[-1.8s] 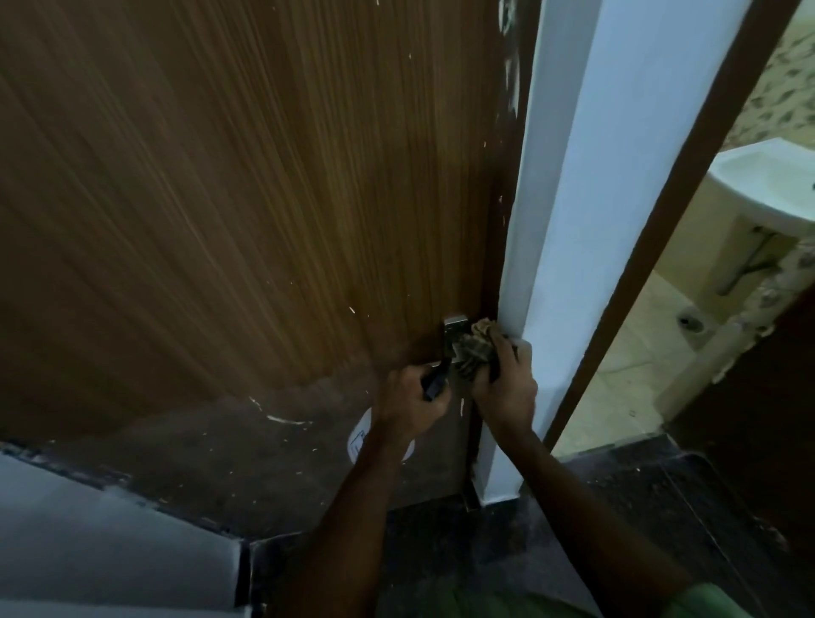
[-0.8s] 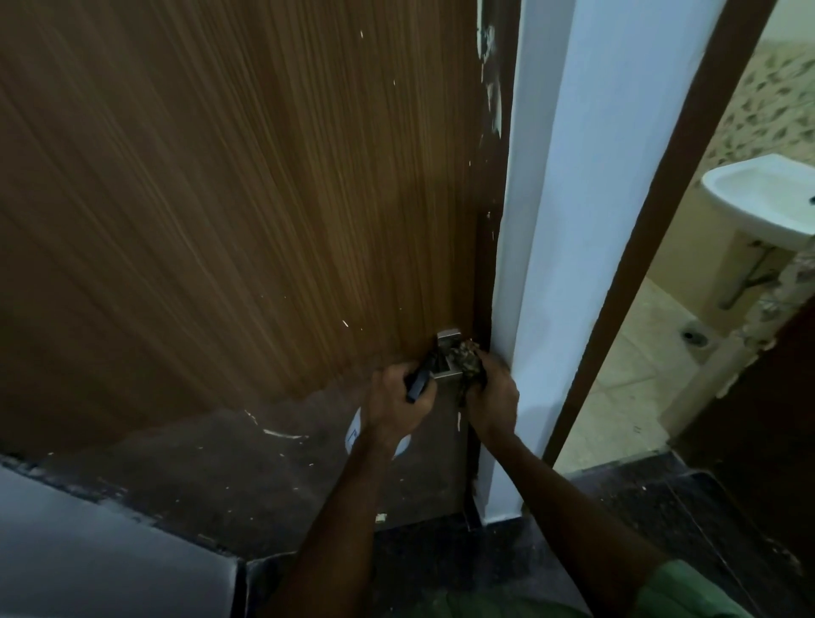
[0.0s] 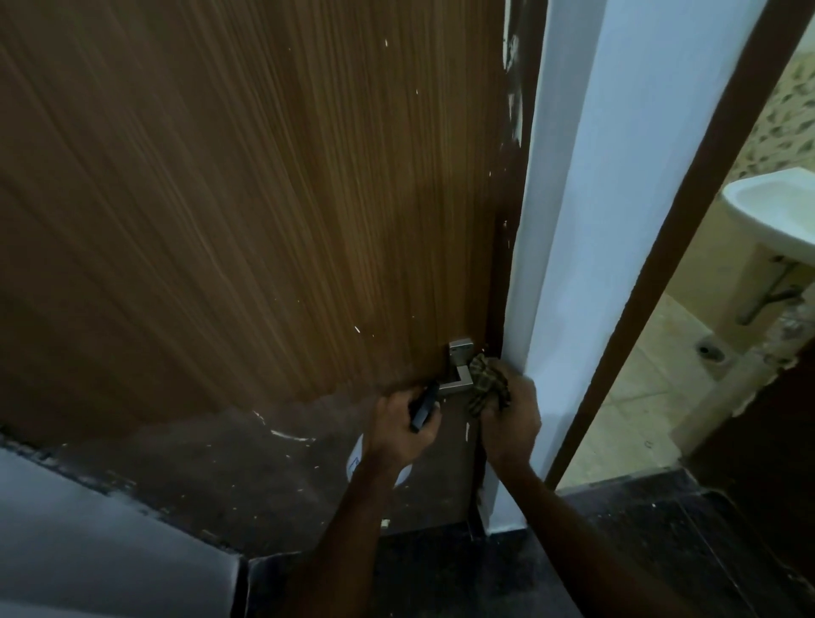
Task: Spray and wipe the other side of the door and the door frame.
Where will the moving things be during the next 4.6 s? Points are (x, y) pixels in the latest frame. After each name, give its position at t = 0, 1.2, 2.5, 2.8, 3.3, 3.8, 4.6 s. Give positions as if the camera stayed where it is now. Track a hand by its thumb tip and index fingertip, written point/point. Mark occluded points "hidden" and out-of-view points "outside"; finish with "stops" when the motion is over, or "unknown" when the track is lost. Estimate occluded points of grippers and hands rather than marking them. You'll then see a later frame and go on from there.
white spray bottle with black nozzle: (391, 442) (313, 446) (359, 455) (357, 462) (366, 442) (387, 451) (387, 443)
checkered cleaning cloth: (485, 384) (383, 370) (428, 393) (420, 389) (424, 396) (476, 382) (458, 414)
left hand: (437, 401)/(433, 409) (343, 396)/(334, 419) (413, 424)/(404, 429) (408, 429)/(401, 429) (408, 404)/(406, 411) (426, 408)/(423, 423) (421, 400)/(418, 417)
right hand: (493, 394)/(499, 373) (398, 377)/(401, 360) (440, 407)/(438, 384) (423, 405)/(426, 387) (430, 412)/(428, 392) (482, 385)/(484, 372) (468, 407)/(465, 389)

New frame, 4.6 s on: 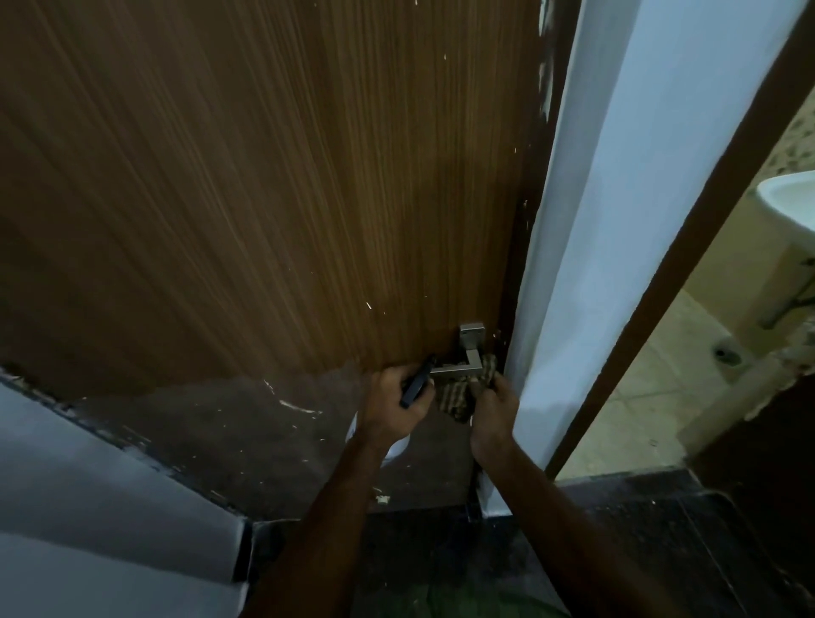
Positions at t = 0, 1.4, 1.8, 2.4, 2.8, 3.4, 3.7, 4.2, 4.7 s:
white spray bottle with black nozzle: (392, 417) (380, 423) (330, 441) (326, 422) (383, 429) (411, 425) (419, 431) (397, 445) (381, 442)
checkered cleaning cloth: (463, 395) (460, 343) (384, 355) (395, 391) (435, 394) (460, 379) (470, 385) (446, 375) (416, 378)
left hand: (428, 378)/(424, 393) (419, 381)/(419, 389) (366, 396)/(365, 402) (370, 385)/(361, 398) (422, 397)/(419, 401) (439, 384)/(435, 400) (449, 398)/(445, 405) (431, 411)/(429, 421) (413, 406)/(409, 416)
right hand: (474, 388)/(472, 370) (467, 358)/(468, 335) (386, 360)/(393, 347) (400, 399)/(395, 390) (443, 395)/(429, 386) (463, 387)/(464, 370) (479, 391)/(475, 387) (442, 378)/(446, 366) (404, 397)/(411, 381)

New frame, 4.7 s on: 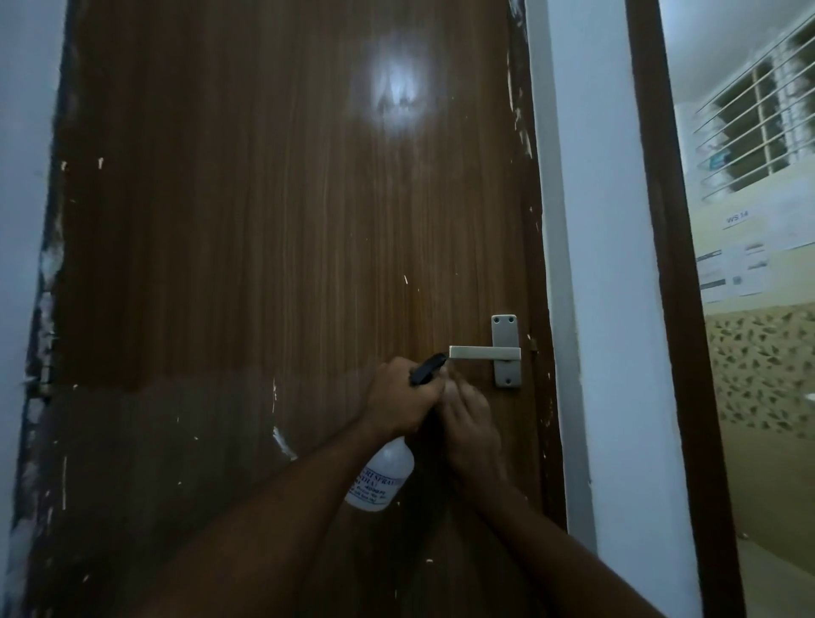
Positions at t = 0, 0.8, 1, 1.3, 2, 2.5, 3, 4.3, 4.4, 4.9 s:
white spray bottle with black nozzle: (393, 449) (408, 468) (394, 468) (362, 463) (296, 455) (307, 474) (380, 524) (273, 515) (265, 509) (203, 512)
checkered cleaning cloth: (446, 386) (484, 440) (518, 402) (437, 397) (361, 432) (409, 413) (441, 389) (363, 405) (370, 364) (326, 366)
left hand: (441, 377)/(435, 398) (452, 404)/(443, 423) (439, 403)/(431, 421) (407, 396)/(401, 416) (346, 384)/(337, 407) (365, 413)/(355, 430) (438, 456)/(432, 461) (334, 444)/(322, 460) (329, 441)/(317, 457) (272, 446)/(254, 464)
right hand: (428, 428)/(439, 386) (494, 456)/(495, 419) (532, 413)/(536, 383) (444, 403)/(450, 379) (379, 460)/(350, 430) (426, 433)/(407, 397) (456, 409)/(446, 374) (381, 419)/(368, 382) (385, 382)/(381, 353) (339, 389)/(338, 354)

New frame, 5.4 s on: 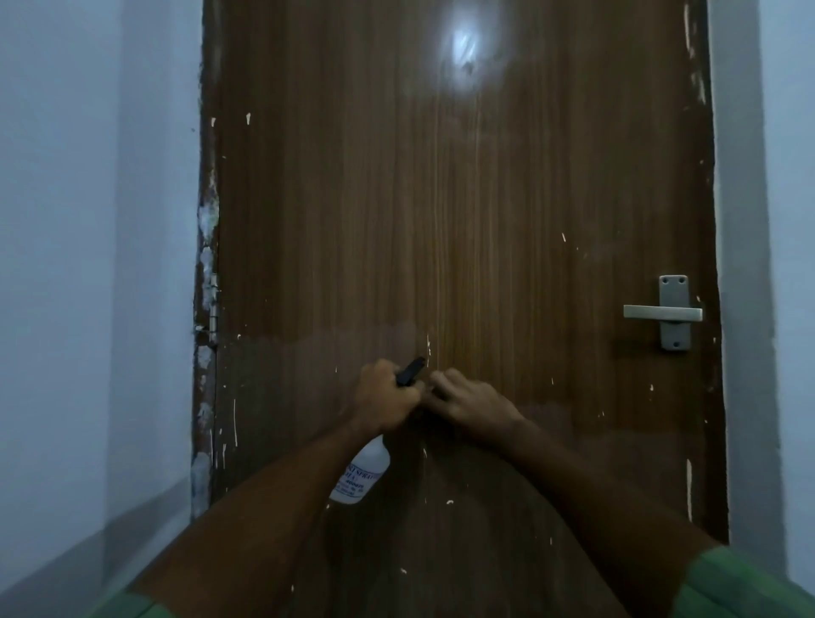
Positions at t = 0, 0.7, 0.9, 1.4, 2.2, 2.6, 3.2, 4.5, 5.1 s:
white spray bottle with black nozzle: (372, 445) (336, 433) (316, 443) (262, 438) (222, 449) (206, 460) (192, 454) (160, 490) (180, 553)
checkered cleaning cloth: (428, 403) (409, 315) (379, 389) (346, 358) (295, 358) (278, 347) (246, 350) (212, 367) (216, 407)
left hand: (420, 384)/(416, 395) (381, 372)/(373, 388) (366, 380)/(360, 394) (316, 373)/(307, 389) (277, 378)/(268, 395) (260, 386)/(252, 404) (236, 380)/(230, 399) (194, 405)/(197, 430) (224, 471)/(223, 484)
right hand: (443, 419)/(415, 386) (423, 335)/(423, 304) (400, 404)/(373, 380) (363, 361)/(346, 331) (306, 360)/(290, 336) (289, 347)/(280, 326) (258, 356)/(253, 334) (233, 379)/(225, 353) (237, 417)/(229, 392)

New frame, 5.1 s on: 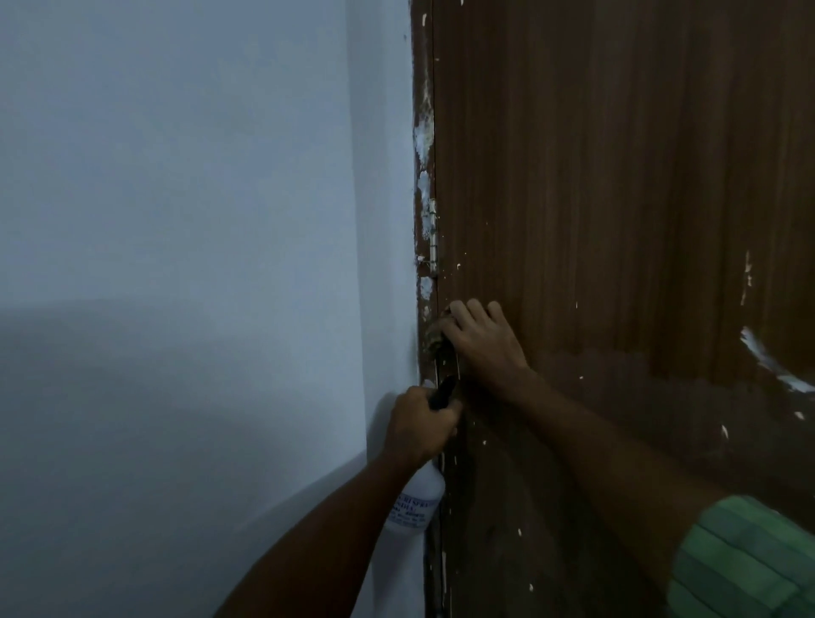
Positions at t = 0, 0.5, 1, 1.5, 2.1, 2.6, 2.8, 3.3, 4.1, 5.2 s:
white spray bottle with black nozzle: (422, 471) (412, 444) (446, 422) (459, 416) (525, 428) (548, 438) (564, 449) (627, 459) (732, 469) outside
checkered cleaning cloth: (439, 339) (446, 371) (479, 403) (515, 409) (602, 332) (643, 380) (684, 436) (732, 366) outside outside
left hand: (453, 403)/(453, 415) (432, 370)/(439, 390) (475, 349)/(480, 366) (492, 344)/(494, 360) (563, 354)/(568, 371) (588, 365)/(591, 386) (608, 373)/(611, 394) (695, 377)/(698, 393) (804, 379)/(805, 401) outside
right hand: (459, 350)/(451, 325) (460, 379)/(454, 351) (501, 434)/(478, 411) (535, 427)/(510, 399) (625, 343)/(620, 310) (670, 395)/(654, 353) (727, 434)/(686, 406) (762, 382)/(748, 333) outside outside

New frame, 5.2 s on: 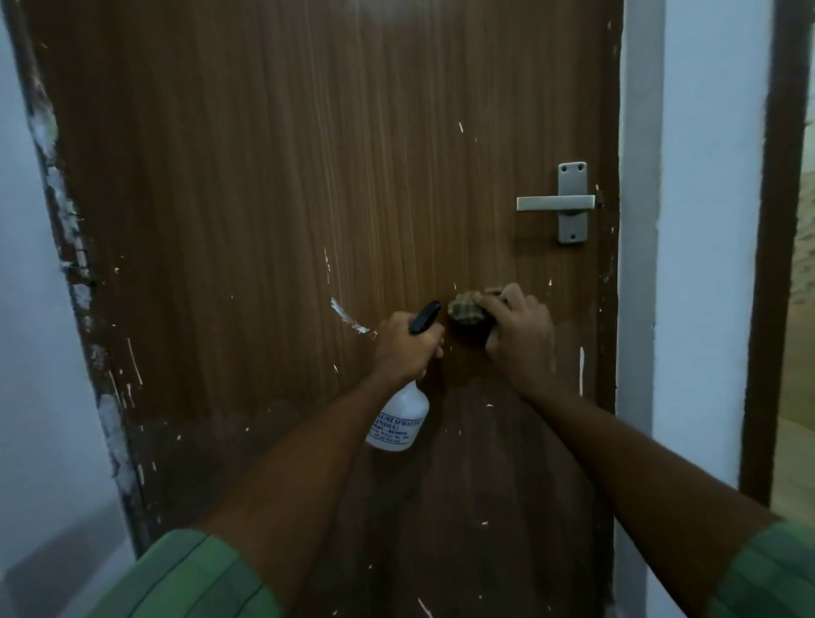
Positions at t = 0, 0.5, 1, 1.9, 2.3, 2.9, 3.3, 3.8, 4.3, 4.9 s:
white spray bottle with black nozzle: (405, 392) (445, 395) (494, 397) (539, 459) (541, 468) (534, 486) (523, 489) (509, 495) (446, 499) (402, 492)
checkered cleaning cloth: (472, 313) (503, 342) (547, 362) (570, 361) (568, 351) (576, 361) (564, 439) (554, 435) (495, 431) (464, 371)
left hand: (435, 328)/(437, 346) (477, 331)/(479, 347) (528, 332)/(528, 347) (566, 393)/(569, 413) (559, 400)/(564, 421) (556, 422)/(559, 443) (545, 425)/(546, 447) (538, 431)/(536, 452) (477, 434)/(478, 449) (429, 426)/(431, 444)
right hand: (492, 328)/(486, 300) (519, 358)/(515, 328) (568, 383)/(557, 350) (597, 371)/(582, 344) (590, 370)/(581, 338) (607, 375)/(595, 344) (563, 451)/(560, 426) (562, 445)/(558, 420) (486, 448)/(486, 413) (473, 386)/(468, 358)

